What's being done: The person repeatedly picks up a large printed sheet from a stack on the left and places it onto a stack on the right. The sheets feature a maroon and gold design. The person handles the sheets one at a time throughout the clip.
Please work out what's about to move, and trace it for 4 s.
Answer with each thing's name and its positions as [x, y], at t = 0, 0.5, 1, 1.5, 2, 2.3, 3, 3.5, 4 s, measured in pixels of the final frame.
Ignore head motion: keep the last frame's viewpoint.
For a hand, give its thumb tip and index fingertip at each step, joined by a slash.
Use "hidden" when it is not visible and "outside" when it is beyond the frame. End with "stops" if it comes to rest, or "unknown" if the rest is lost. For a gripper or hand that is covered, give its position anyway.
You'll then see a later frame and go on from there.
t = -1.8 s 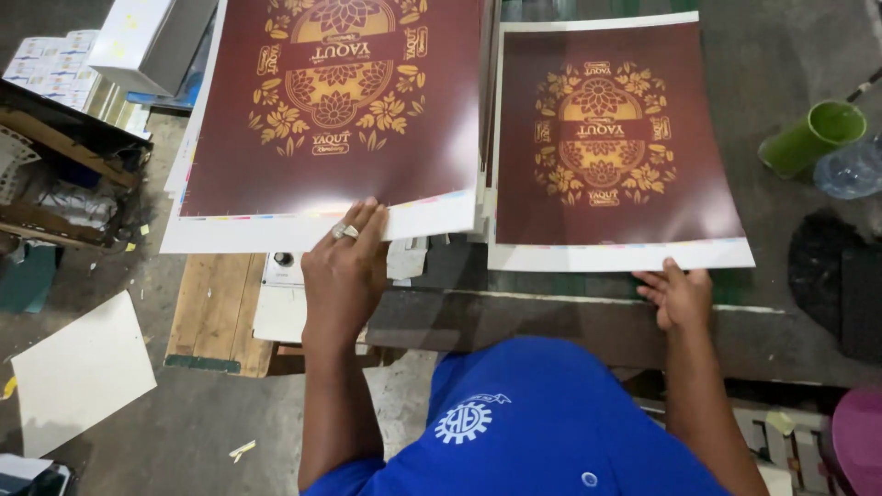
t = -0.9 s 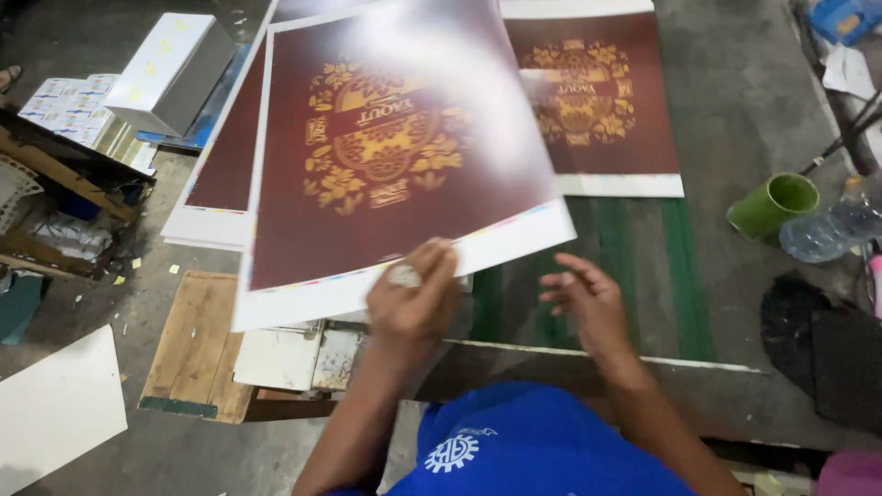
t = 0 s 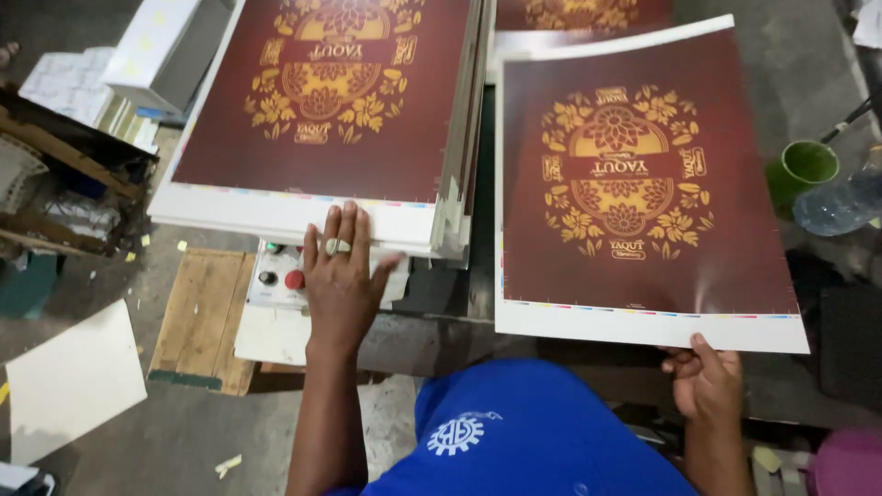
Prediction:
maroon and gold printed sheet: [623, 172] [586, 159] [581, 115] [581, 115] hidden hidden hidden hidden hidden
maroon and gold printed sheet: [331, 66] [331, 66] [335, 74] [423, 103] [543, 129] [599, 160] [589, 158] [589, 105] [589, 105]
maroon and gold printed sheet: hidden hidden hidden [324, 74] [324, 74] [324, 74] [341, 84] [358, 84] [485, 103]
left hand: [398, 255]/[359, 212] [396, 250]/[365, 204] [360, 234]/[364, 210] [543, 289]/[532, 247] [398, 232]/[387, 204] [390, 251]/[371, 201] [379, 256]/[377, 217] [382, 237]/[386, 218] [572, 330]/[566, 278]
right hand: [695, 337]/[693, 324] [645, 283]/[641, 276] [635, 259]/[640, 246] [554, 284]/[548, 250] [678, 305]/[680, 291] [714, 345]/[715, 340] [675, 290]/[675, 281] [648, 272]/[650, 257] [599, 288]/[585, 264]

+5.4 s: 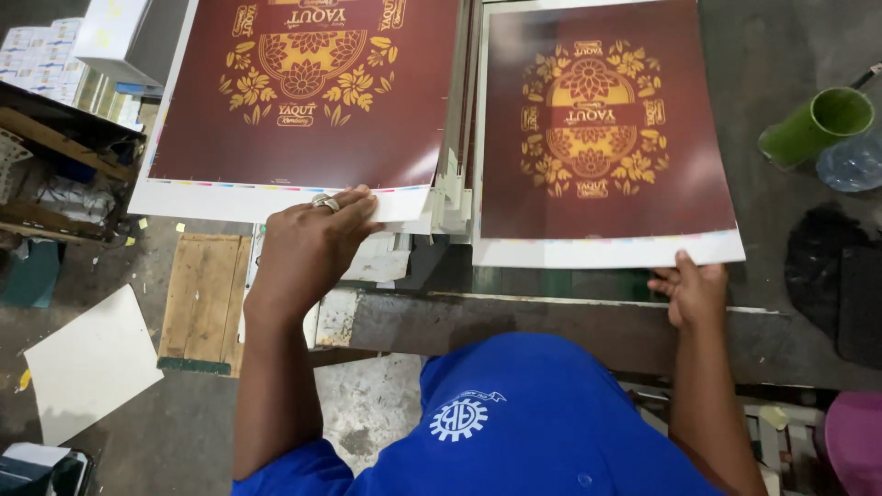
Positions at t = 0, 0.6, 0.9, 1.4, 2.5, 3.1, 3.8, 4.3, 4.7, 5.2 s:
maroon and gold printed sheet: [593, 121] [619, 55] [619, 55] hidden hidden hidden hidden hidden hidden hidden
maroon and gold printed sheet: [310, 55] [408, 65] [458, 65] [608, 115] [589, 116] [655, 70] [655, 70] [655, 70] hidden hidden
maroon and gold printed sheet: hidden [230, 60] [230, 60] [230, 60] [298, 64] [437, 82] [611, 127] [619, 173] [593, 146] [682, 50]
maroon and gold printed sheet: hidden hidden hidden hidden hidden [231, 72] [231, 72] [320, 51] [314, 60] [337, 65]
left hand: [373, 221]/[369, 201] [531, 254]/[523, 228] [553, 296]/[547, 247] [416, 237]/[365, 165] [348, 214]/[354, 187] [571, 276]/[555, 234] [387, 226]/[360, 174] [365, 215]/[365, 196] [371, 227]/[366, 199] [405, 236]/[401, 218]
right hand: [680, 252]/[685, 240] [600, 251]/[592, 225] [609, 245]/[601, 217] [728, 305]/[731, 292] [691, 257]/[684, 249] [596, 272]/[587, 237] [727, 306]/[731, 303] [721, 332]/[725, 323] [691, 290]/[699, 277] [677, 282]/[676, 265]

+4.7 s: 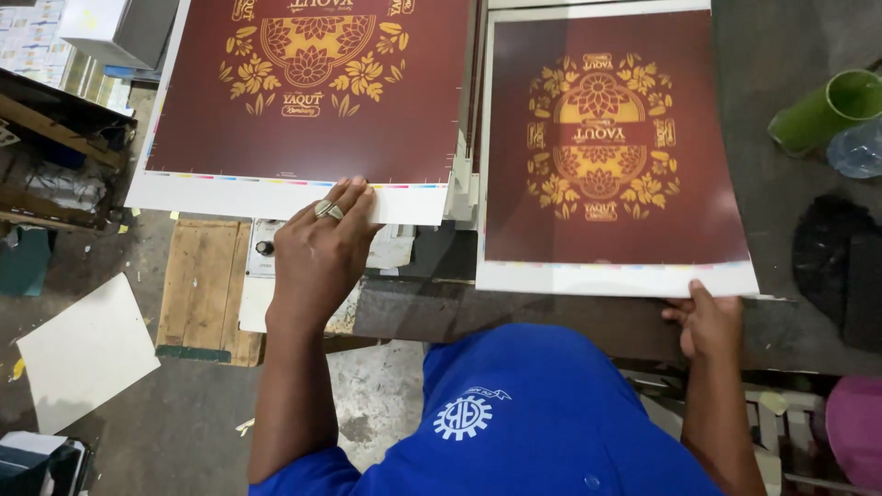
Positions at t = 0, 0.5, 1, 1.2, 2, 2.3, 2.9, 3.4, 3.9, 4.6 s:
maroon and gold printed sheet: [601, 138] [698, 37] [698, 37] [698, 37] [698, 37] [698, 37] hidden hidden hidden hidden
maroon and gold printed sheet: [314, 48] [341, 52] [482, 63] [481, 53] [660, 151] [631, 161] [615, 101] stops
maroon and gold printed sheet: hidden [248, 51] [248, 51] [248, 51] [332, 30] [331, 36] [327, 37] [463, 62] [589, 85] [622, 170]
maroon and gold printed sheet: hidden hidden hidden hidden hidden hidden [444, 141] [444, 141] [444, 141] [342, 32]
left hand: [373, 221]/[368, 192] [409, 230]/[406, 212] [574, 304]/[574, 253] [569, 312]/[578, 254] [391, 210]/[381, 180] [377, 199]/[374, 184] [344, 198]/[347, 180] [579, 285]/[565, 252] [406, 221]/[401, 196] [368, 193]/[370, 181]
right hand: [692, 283]/[700, 270] [679, 275]/[677, 258] [616, 265]/[598, 234] [591, 250]/[582, 227] [736, 324]/[738, 317] [708, 320]/[705, 313] [691, 271]/[696, 258] [588, 275]/[574, 245] [701, 281]/[704, 271] [717, 323]/[722, 309]

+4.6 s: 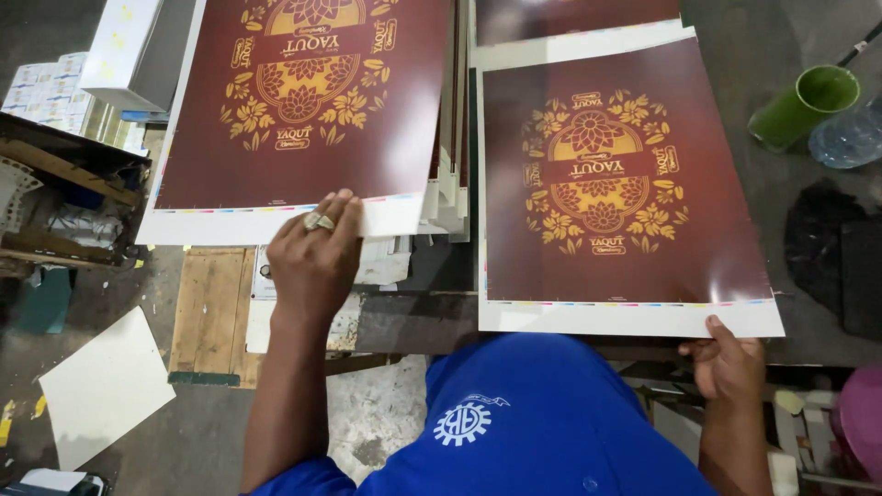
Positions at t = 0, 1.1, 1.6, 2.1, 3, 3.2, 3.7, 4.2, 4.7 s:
maroon and gold printed sheet: [604, 172] [613, 91] hidden hidden hidden hidden hidden hidden hidden
maroon and gold printed sheet: [309, 62] [384, 99] [531, 95] [613, 144] [569, 122] [573, 103] [573, 103] hidden hidden
maroon and gold printed sheet: hidden [201, 121] [201, 121] [301, 90] [294, 77] [298, 69] [426, 84] [567, 83] [618, 152]
maroon and gold printed sheet: hidden hidden hidden hidden hidden [409, 157] [409, 157] [409, 157] [311, 77]
left hand: [350, 210]/[351, 198] [554, 281]/[549, 245] [414, 236]/[386, 192] [351, 215]/[354, 191] [344, 223]/[351, 199] [316, 220]/[324, 200] [559, 282]/[553, 238] [408, 235]/[390, 197] [362, 207]/[364, 189]
right hand: [714, 318]/[719, 303] [583, 274]/[569, 246] [707, 281]/[709, 267] [742, 323]/[747, 312] [682, 247]/[685, 236] [695, 264]/[705, 252] [585, 261]/[570, 234] [717, 273]/[721, 262] [740, 323]/[744, 317]

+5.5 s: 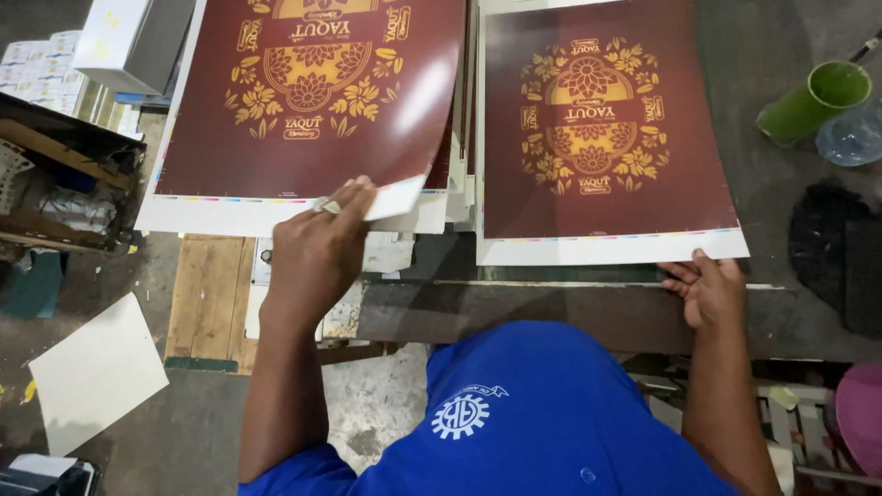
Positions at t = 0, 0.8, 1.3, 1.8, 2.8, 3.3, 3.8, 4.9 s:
maroon and gold printed sheet: [593, 117] [666, 50] hidden hidden hidden hidden hidden hidden
maroon and gold printed sheet: [317, 58] [459, 71] [560, 85] [632, 150] [587, 85] [587, 85] hidden hidden
maroon and gold printed sheet: hidden [240, 73] [240, 73] [323, 59] [311, 56] [452, 72] [554, 84] [580, 138]
maroon and gold printed sheet: hidden hidden hidden hidden [426, 154] [426, 154] [426, 154] [312, 63]
left hand: [360, 218]/[368, 188] [581, 289]/[577, 238] [416, 233]/[400, 198] [363, 207]/[376, 177] [329, 205]/[333, 180] [569, 271]/[565, 224] [458, 254]/[441, 211] [387, 236]/[382, 203]
right hand: [699, 253]/[698, 241] [598, 266]/[589, 239] [700, 273]/[704, 262] [734, 326]/[742, 321] [684, 254]/[696, 242] [590, 278]/[575, 251] [684, 267]/[686, 255] [685, 290]/[688, 278]

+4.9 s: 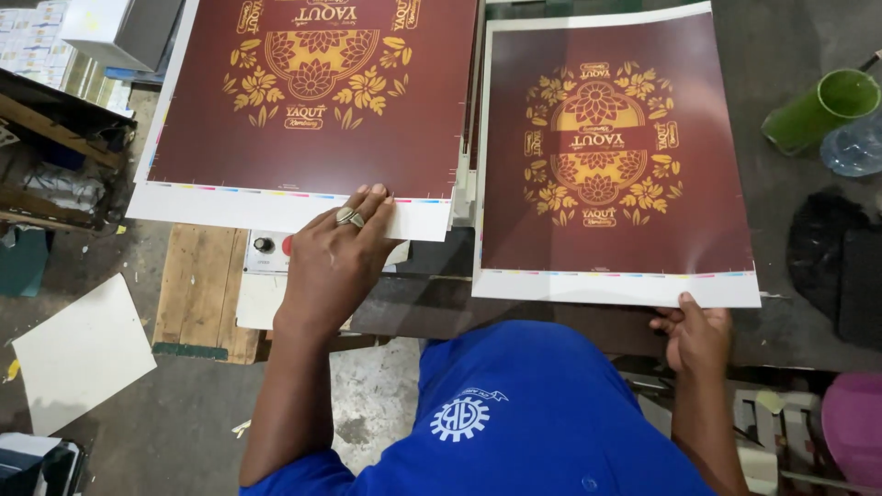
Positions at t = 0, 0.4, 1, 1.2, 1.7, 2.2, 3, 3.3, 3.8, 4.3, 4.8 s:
maroon and gold printed sheet: [601, 145] [591, 101] outside outside outside outside hidden hidden hidden hidden hidden
maroon and gold printed sheet: [320, 52] [316, 49] [326, 3] outside outside outside [585, 98] [586, 36] outside outside hidden
maroon and gold printed sheet: hidden hidden hidden hidden [448, 150] [448, 150] [299, 15] [301, 18] [291, 15] [447, 30] [618, 107]
maroon and gold printed sheet: hidden hidden hidden hidden hidden hidden hidden hidden [410, 145] [410, 145] [315, 20]
left hand: [391, 235]/[386, 201] [389, 242]/[387, 204] [392, 249]/[393, 208] [390, 250]/[393, 209] [353, 215]/[368, 181] [572, 232]/[563, 182] [336, 217]/[340, 192] [367, 249]/[354, 211] [286, 199]/[291, 166] [554, 270]/[547, 217] [368, 228]/[360, 187]
right hand: [685, 296]/[688, 283] [677, 239]/[675, 229] [672, 161]/[667, 152] [667, 126]/[661, 118] [638, 125]/[642, 113] [610, 187]/[602, 169] [693, 254]/[696, 238] [681, 175]/[680, 163] [642, 190]/[641, 171] [615, 219]/[603, 201] [729, 293]/[733, 283]

